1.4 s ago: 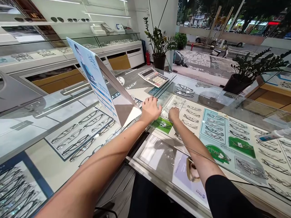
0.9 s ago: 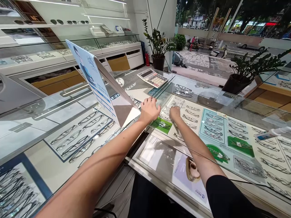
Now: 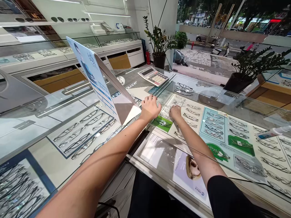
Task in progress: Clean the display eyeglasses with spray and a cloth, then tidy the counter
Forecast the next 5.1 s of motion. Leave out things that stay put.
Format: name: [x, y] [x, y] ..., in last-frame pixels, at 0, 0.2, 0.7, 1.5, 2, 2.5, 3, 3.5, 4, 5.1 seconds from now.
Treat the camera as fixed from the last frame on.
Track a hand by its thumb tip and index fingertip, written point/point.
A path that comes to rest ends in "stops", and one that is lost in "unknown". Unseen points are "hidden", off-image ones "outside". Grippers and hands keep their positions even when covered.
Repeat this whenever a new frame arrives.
thin dark-framed eyeglasses: [183, 92] [183, 92] [183, 92] [183, 92] [182, 90] [178, 100] [175, 142] [181, 106] [176, 100] [175, 102]
right hand: [170, 112]/[171, 113] [170, 112]/[170, 113] [168, 114]/[168, 113] [187, 97]/[187, 100] [185, 92]/[185, 92] [185, 103]/[182, 107] [184, 146]/[180, 146] [179, 112]/[177, 110] [177, 104]/[177, 103] [175, 105]/[175, 104]

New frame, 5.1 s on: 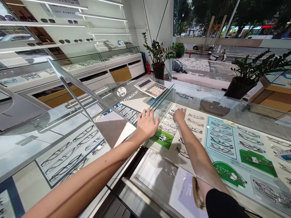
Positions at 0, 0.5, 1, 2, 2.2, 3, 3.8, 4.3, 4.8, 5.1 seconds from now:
black-framed eyeglasses: [184, 96] [184, 96] [184, 96] [184, 96] [184, 96] [188, 99] [176, 113] [177, 172] [181, 117] [180, 111]
right hand: [175, 115]/[176, 114] [176, 112]/[175, 115] [175, 112]/[176, 113] [169, 114]/[169, 115] [164, 124]/[163, 127] [183, 104]/[185, 107] [173, 119]/[174, 116] [175, 191]/[177, 172] [171, 123]/[179, 117] [174, 113]/[182, 110]

